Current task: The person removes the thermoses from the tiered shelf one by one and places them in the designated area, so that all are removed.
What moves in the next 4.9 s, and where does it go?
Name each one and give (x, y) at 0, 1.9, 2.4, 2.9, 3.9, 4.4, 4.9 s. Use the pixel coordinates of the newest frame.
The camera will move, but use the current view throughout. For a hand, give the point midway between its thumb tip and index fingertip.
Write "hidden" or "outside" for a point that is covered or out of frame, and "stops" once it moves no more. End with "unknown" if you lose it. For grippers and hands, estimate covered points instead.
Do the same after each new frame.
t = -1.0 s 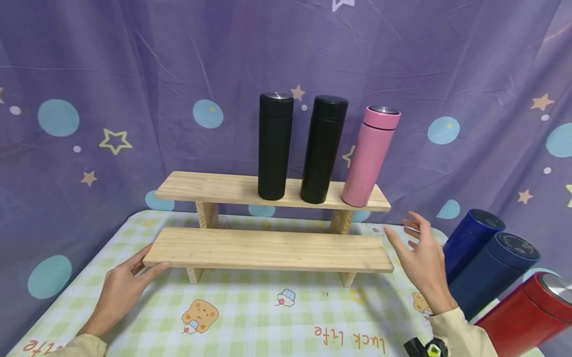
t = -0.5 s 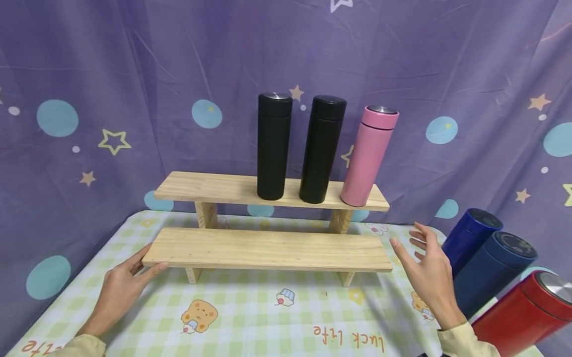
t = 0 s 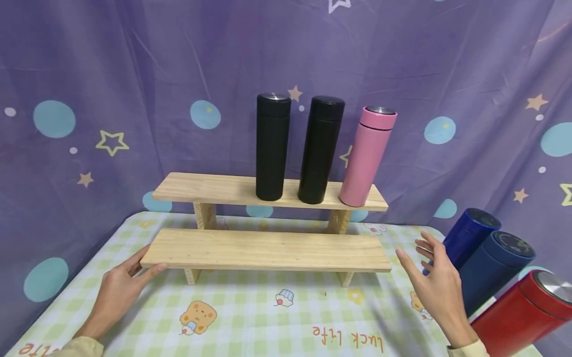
red thermos with steel top: (522, 314) (522, 314) (522, 314) (517, 313) (511, 312) (501, 305) (486, 292)

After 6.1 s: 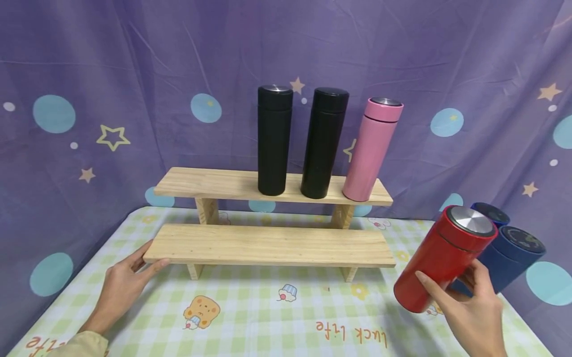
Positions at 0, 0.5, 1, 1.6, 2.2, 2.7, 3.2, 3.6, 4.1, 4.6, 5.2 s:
red thermos with steel top: (444, 259) (417, 248) (392, 239) (359, 231) (329, 224) (310, 220) (292, 216) (283, 213) (272, 211) stops
right hand: (430, 263) (405, 254) (380, 246) (348, 237) (319, 228) (301, 223) (283, 218) (273, 216) (264, 213) (274, 216) (307, 231)

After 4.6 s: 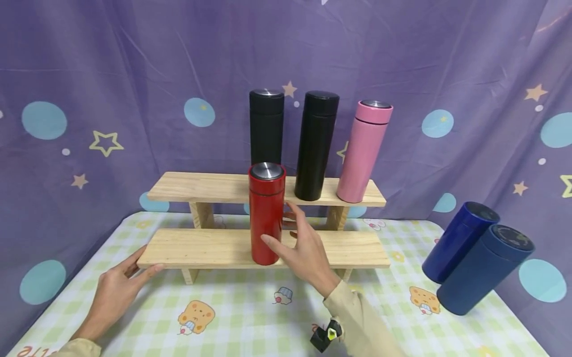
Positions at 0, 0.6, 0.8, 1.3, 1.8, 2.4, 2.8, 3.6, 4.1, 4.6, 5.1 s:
right hand: (268, 218) (300, 233) (310, 238) (342, 246) (371, 254) (406, 268) (437, 279) (488, 286) (484, 276) (481, 269) (481, 269)

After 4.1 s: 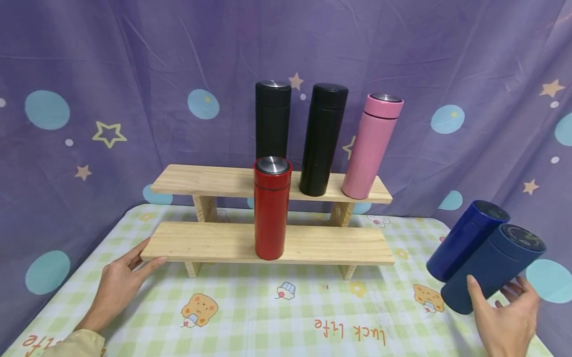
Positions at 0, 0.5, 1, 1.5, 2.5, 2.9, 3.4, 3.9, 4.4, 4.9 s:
matte navy thermos: (492, 269) (492, 269) (491, 269) (484, 269) (475, 260) (467, 258) (452, 256) (429, 248) (408, 242) (392, 237)
right hand: (491, 276) (488, 269) (488, 269) (476, 269) (463, 261) (454, 260) (439, 255) (416, 251) (397, 245) (382, 240)

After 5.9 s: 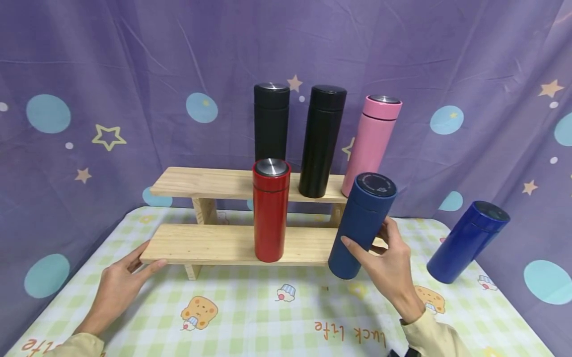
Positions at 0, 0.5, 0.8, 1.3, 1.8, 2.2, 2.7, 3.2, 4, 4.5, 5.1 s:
matte navy thermos: (362, 226) (348, 218) (342, 214) (332, 210) stops
right hand: (351, 227) (338, 218) (332, 214) (323, 209) (320, 208) (324, 211) (346, 225) (389, 242) (437, 260) (457, 263) (462, 247)

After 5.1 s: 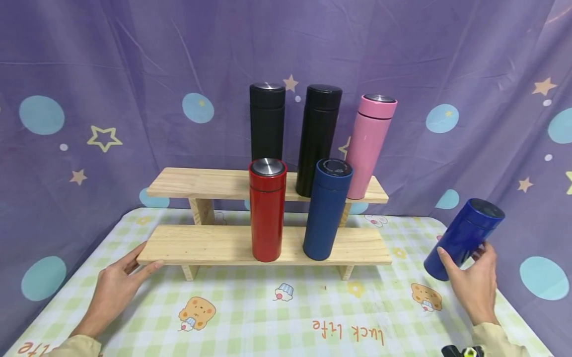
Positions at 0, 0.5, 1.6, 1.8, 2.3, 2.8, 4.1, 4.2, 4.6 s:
glossy royal blue thermos: (464, 239) (463, 239) (463, 239) (460, 238) (458, 236) (455, 229) (412, 216) (407, 215) (390, 214)
right hand: (459, 245) (459, 241) (457, 241) (455, 241) (452, 238) (448, 231) (401, 219) (396, 218) (379, 217)

